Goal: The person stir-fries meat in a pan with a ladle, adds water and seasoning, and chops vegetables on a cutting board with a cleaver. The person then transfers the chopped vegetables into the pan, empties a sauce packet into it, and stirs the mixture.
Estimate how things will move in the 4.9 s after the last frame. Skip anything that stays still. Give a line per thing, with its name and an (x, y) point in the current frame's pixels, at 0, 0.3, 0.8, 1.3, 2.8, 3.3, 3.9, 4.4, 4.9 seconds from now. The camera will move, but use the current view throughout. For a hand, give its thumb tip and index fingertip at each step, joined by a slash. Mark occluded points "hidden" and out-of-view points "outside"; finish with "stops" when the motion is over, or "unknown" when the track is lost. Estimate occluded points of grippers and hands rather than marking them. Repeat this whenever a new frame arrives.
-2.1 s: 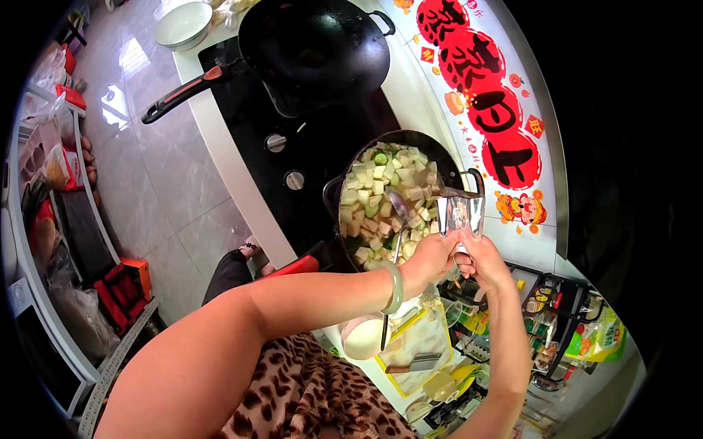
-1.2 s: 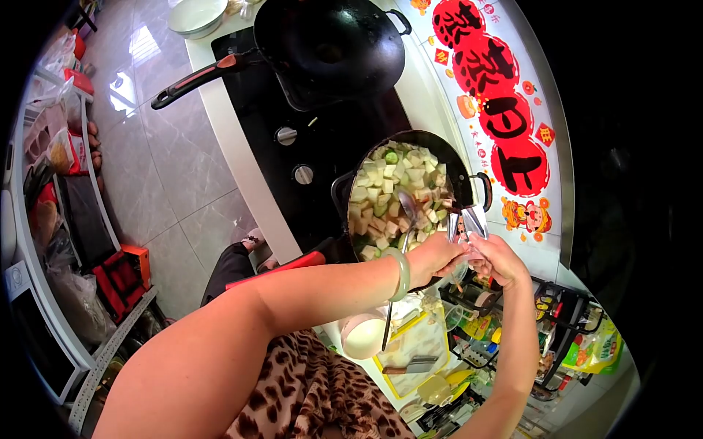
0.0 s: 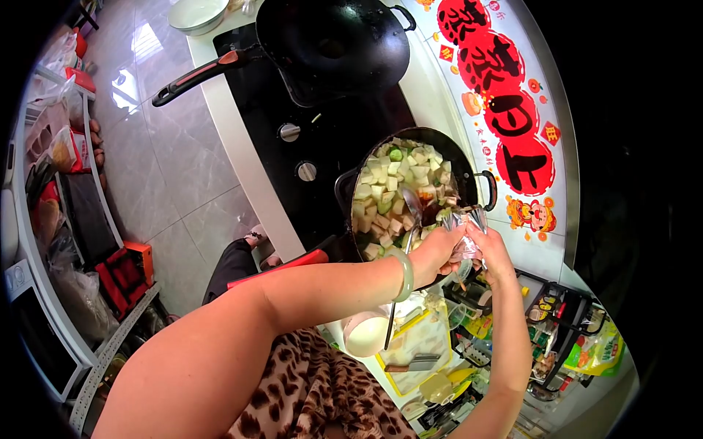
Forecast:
silver foil sauce packet: (466, 234) (468, 230) (465, 235) (460, 228) (466, 223) (462, 233) (466, 253) (459, 243) (459, 241)
left hand: (453, 209)/(455, 229) (447, 211)/(452, 221) (442, 209)/(449, 228) (442, 212)/(450, 225) (450, 218)/(452, 219) (440, 219)/(445, 225) (445, 224)/(448, 231) (439, 218)/(446, 229) (438, 211)/(450, 226)

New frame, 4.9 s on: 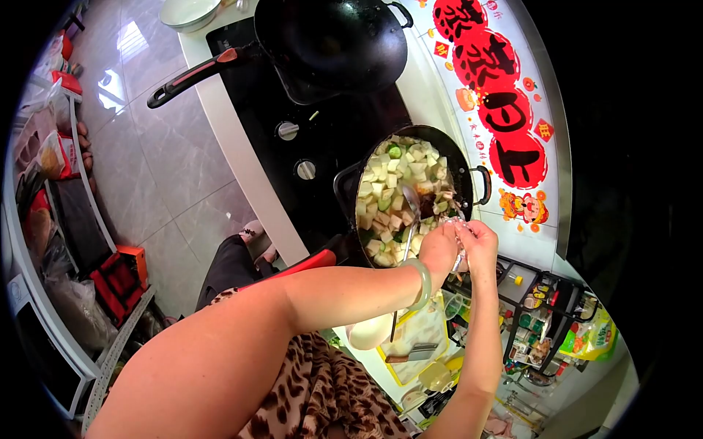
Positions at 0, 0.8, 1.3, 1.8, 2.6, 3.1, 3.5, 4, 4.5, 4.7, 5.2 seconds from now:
silver foil sauce packet: (457, 234) (461, 234) (445, 254) (409, 382) (347, 430) (354, 433) (364, 409) (373, 395) hidden hidden hidden
left hand: (437, 206)/(448, 220) (446, 220)/(445, 224) (415, 246)/(426, 239) (416, 360)/(425, 347) (370, 422)/(369, 420) (394, 428)/(392, 427) (391, 421)/(388, 418) (382, 421)/(380, 418) (335, 423)/(336, 420) (307, 432)/(310, 428) (267, 421)/(269, 416)
right hand: (447, 207)/(448, 216) (452, 209)/(453, 213) (452, 239)/(448, 235) (416, 383)/(415, 378) (346, 426)/(346, 425) (355, 428)/(355, 428) (365, 402)/(365, 402) (355, 389)/(355, 387) (350, 397)/(351, 393) (342, 401)/(340, 396) (336, 388)/(333, 381)

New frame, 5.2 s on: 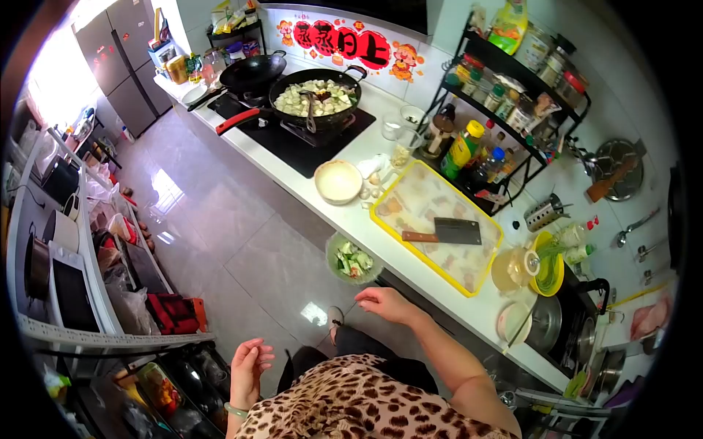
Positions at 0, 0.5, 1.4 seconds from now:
long metal ladle: (311, 110) (312, 107) (338, 95)
left hand: (245, 332)/(252, 325) (218, 234)/(226, 231) (196, 168)/(203, 169)
right hand: (356, 286)/(352, 280) (294, 105)/(310, 100) (329, 92)/(332, 95)

